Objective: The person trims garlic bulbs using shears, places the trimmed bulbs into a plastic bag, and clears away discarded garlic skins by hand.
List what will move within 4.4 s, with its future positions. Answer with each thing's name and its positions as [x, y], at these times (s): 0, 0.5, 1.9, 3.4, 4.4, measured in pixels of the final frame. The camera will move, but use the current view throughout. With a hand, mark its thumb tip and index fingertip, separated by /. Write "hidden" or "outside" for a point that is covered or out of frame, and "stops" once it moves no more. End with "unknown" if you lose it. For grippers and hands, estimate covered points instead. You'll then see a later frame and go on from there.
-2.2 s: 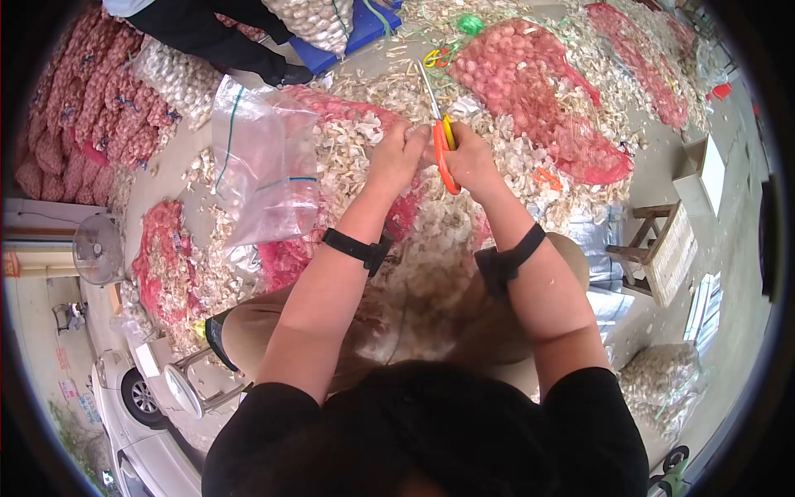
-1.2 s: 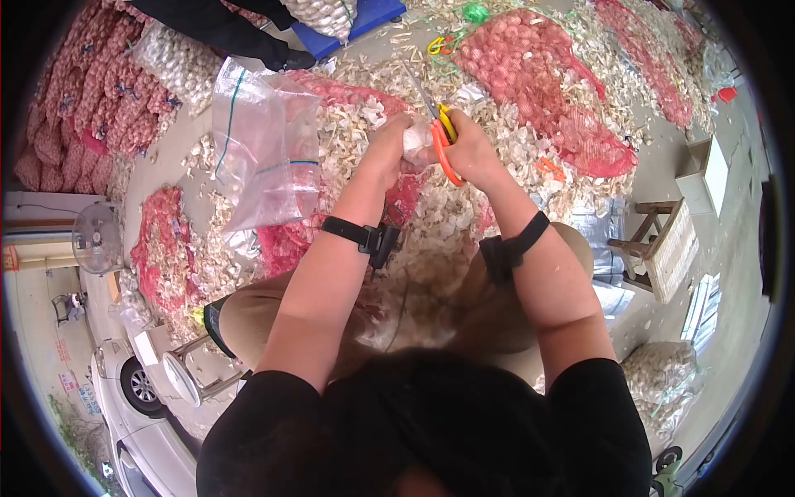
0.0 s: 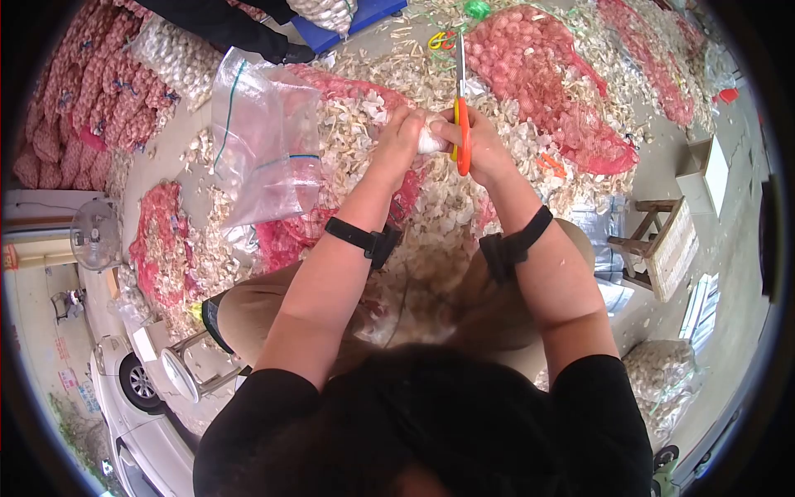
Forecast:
white garlic bulb: [430, 137] [426, 130] [419, 121] [431, 136] [440, 130]
right hand: [434, 124]/[439, 117] [436, 120]/[439, 115] [426, 132]/[434, 116] [428, 135]/[442, 124] [441, 118]/[456, 114]

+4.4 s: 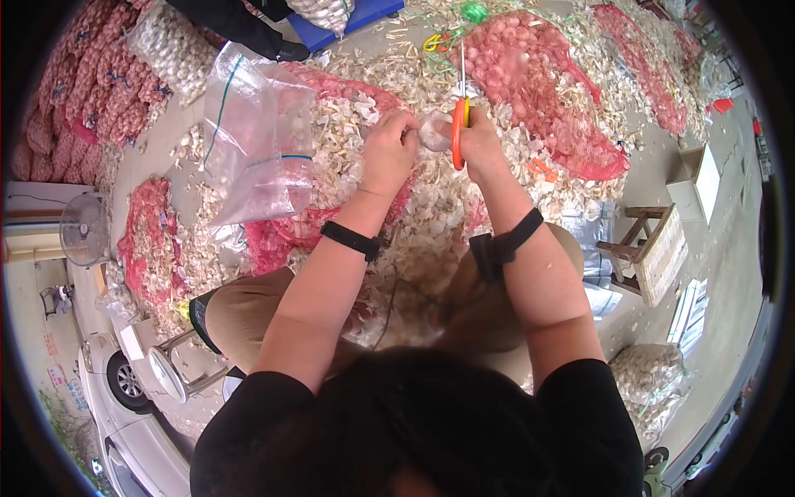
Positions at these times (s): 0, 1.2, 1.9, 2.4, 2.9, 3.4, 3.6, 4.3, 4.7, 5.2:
orange and yellow shears: [462, 107] [427, 118] [435, 117] [453, 113] [443, 110] [440, 106] [429, 109] [418, 178] [401, 198] [408, 221]
white garlic bulb: [435, 133] [417, 141] [418, 139] [415, 126] [414, 126] [415, 133] [409, 136] [350, 144] [346, 162] [369, 181]
left hand: [411, 132]/[414, 124] [423, 129]/[419, 130] [410, 124]/[405, 130] [394, 116]/[414, 125] [402, 114]/[412, 119] [388, 112]/[393, 117] [407, 130]/[401, 120] [370, 162]/[344, 128] [366, 178]/[340, 149] [382, 190]/[362, 169]
right hand: [436, 121]/[451, 117] [431, 144]/[434, 115] [421, 133]/[429, 128] [428, 120]/[422, 121] [421, 123]/[426, 125] [420, 127]/[419, 117] [414, 131]/[417, 128] [416, 206]/[444, 167] [400, 228]/[434, 194] [412, 230]/[425, 229]

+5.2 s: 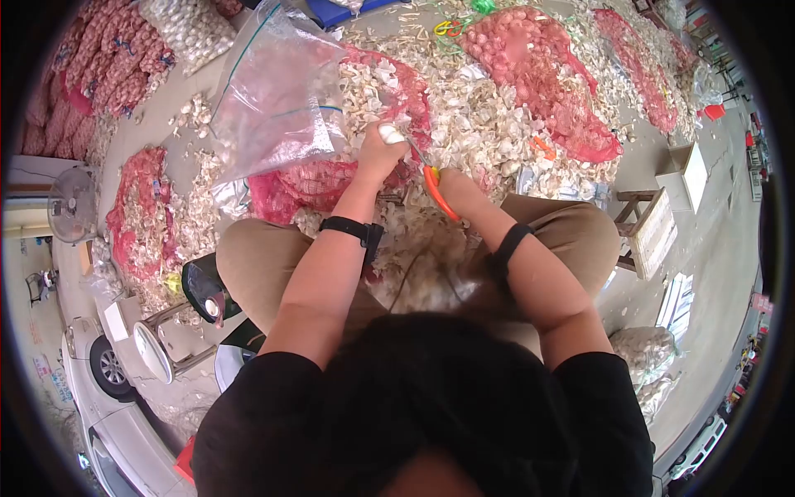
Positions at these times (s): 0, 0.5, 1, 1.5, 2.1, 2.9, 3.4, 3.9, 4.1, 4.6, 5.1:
orange and yellow shears: [429, 173] [429, 166] [426, 176] [424, 174] [439, 155] [407, 74] [271, 57] [445, 36] [449, 47] [477, 43] [474, 47]
clear plastic zip bag: [278, 92] [278, 92] [278, 92] [278, 92] [278, 92] [264, 99] [223, 94] [248, 110] stops
white garlic bulb: [391, 134] [383, 136] [392, 144] [388, 146] [384, 147] [375, 91] hidden hidden hidden hidden hidden
left hand: [405, 142]/[385, 124] [398, 144]/[380, 126] [404, 160]/[384, 129] [401, 160]/[382, 132] [397, 149]/[383, 134] [289, 101]/[286, 83] [153, 143]/[137, 116] [301, 86]/[303, 70] [380, 125]/[381, 119] [364, 167]/[364, 166] [360, 151]/[359, 144]
right hand: [433, 180]/[444, 182] [418, 186]/[426, 193] [433, 195]/[448, 175] [430, 193]/[444, 174] [416, 170]/[422, 180] [374, 84]/[377, 84] [255, 94]/[268, 81] [419, 65]/[420, 58] [424, 76]/[422, 70] [455, 68]/[449, 65] [454, 73]/[445, 68]

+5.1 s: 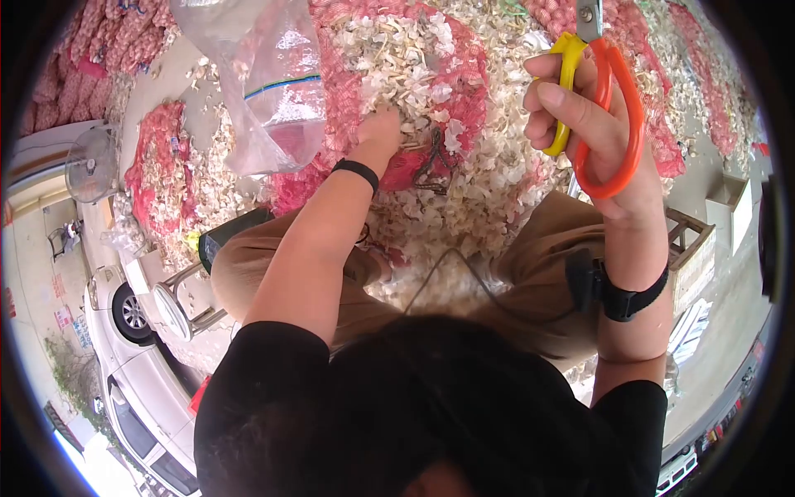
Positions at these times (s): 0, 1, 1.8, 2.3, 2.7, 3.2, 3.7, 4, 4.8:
orange and yellow shears: [591, 52] [542, 58] [490, 100] [486, 111] [430, 168] [422, 170] [434, 149] [421, 146] [498, 135]
white garlic bulb: hidden [380, 71] [391, 78] [385, 100] hidden hidden hidden hidden [438, 161]
left hand: [398, 123]/[398, 113] [388, 73]/[381, 54] [401, 85]/[398, 64] [395, 119]/[371, 98] [386, 136]/[377, 122] [377, 130]/[394, 132] [404, 148]/[411, 147] [384, 151]/[411, 158] [453, 182]/[451, 145]
right hand: [555, 89]/[535, 68] [513, 104]/[505, 88] [518, 139]/[518, 95] [491, 135]/[486, 101] [421, 197]/[445, 182] [412, 183]/[416, 182] [416, 160]/[419, 153] [403, 163]/[411, 153] [456, 162]/[462, 145]

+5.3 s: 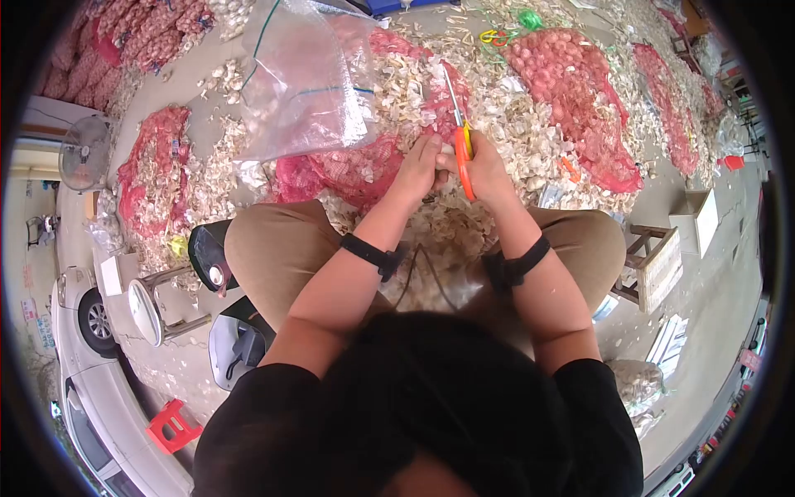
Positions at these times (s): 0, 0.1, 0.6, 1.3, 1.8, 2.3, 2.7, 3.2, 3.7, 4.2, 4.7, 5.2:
orange and yellow shears: [461, 132] [462, 132] [465, 77] [426, 13] [280, 12] [485, 37] [539, 53] [547, 67] [516, 63] [525, 64] [518, 62] [491, 102]
clear plastic zip bag: [307, 84] [307, 84] [299, 66] [306, 69] [251, 63] [318, 91] [338, 65] stops
white garlic bulb: [445, 155] [442, 158] [430, 96] [398, 40] hidden hidden hidden hidden hidden hidden hidden hidden
left hand: [436, 138]/[448, 149] [436, 140]/[444, 152] [333, 67]/[329, 46] [365, 64]/[355, 58] [165, 84]/[161, 63] [299, 8]/outside [409, 127]/[407, 121] [402, 148]/[400, 137] [409, 156]/[414, 148] [420, 135]/[418, 118] [400, 123]/[400, 106] [410, 96]/[409, 101]
right hand: [442, 155]/[458, 143] [437, 160]/[453, 147] [430, 93]/[441, 89] [392, 29]/[405, 30] [260, 45]/[276, 34] [458, 63]/[464, 54] [514, 74]/[512, 67] [523, 59]/[524, 59] [483, 64]/[488, 66] [495, 53]/[498, 63] [497, 82]/[496, 77] [497, 121]/[503, 107]

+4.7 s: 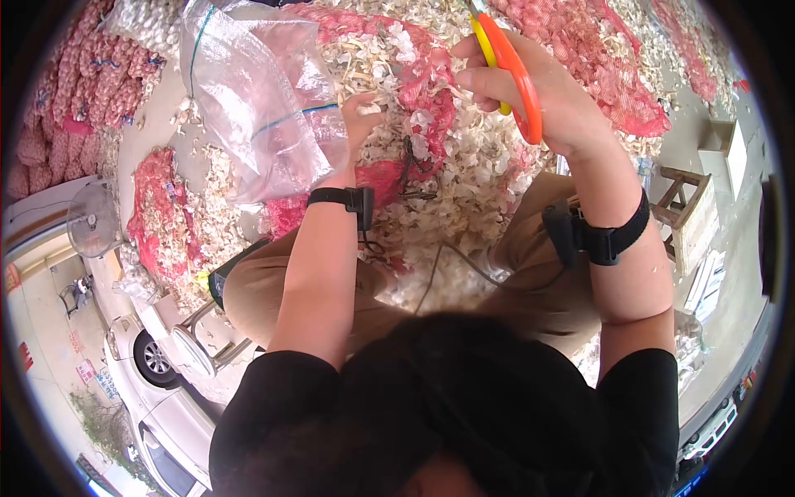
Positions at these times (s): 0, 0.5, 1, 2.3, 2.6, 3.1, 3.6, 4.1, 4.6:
orange and yellow shears: [489, 30] [467, 87] [484, 87] [480, 57] [487, 45] [473, 54] [469, 48] [480, 43] [474, 47]
white garlic bulb: [369, 108] [362, 116] [376, 66] [448, 79] [451, 75] [449, 83] [446, 75] [441, 74] [451, 93]
left hand: [375, 116]/[369, 96] [368, 96]/[371, 98] [356, 66]/[383, 50] [430, 60]/[436, 60] [422, 49]/[440, 58] [425, 51]/[434, 58] [437, 61]/[433, 75] [421, 55]/[434, 68] [444, 67]/[458, 81]
right hand: [462, 76]/[464, 58] [481, 113]/[487, 88] [514, 117]/[514, 80] [450, 94]/[459, 90] [456, 83]/[460, 72] [453, 103]/[461, 80] [452, 87]/[456, 66] [448, 77]/[443, 60] [452, 86]/[454, 78]

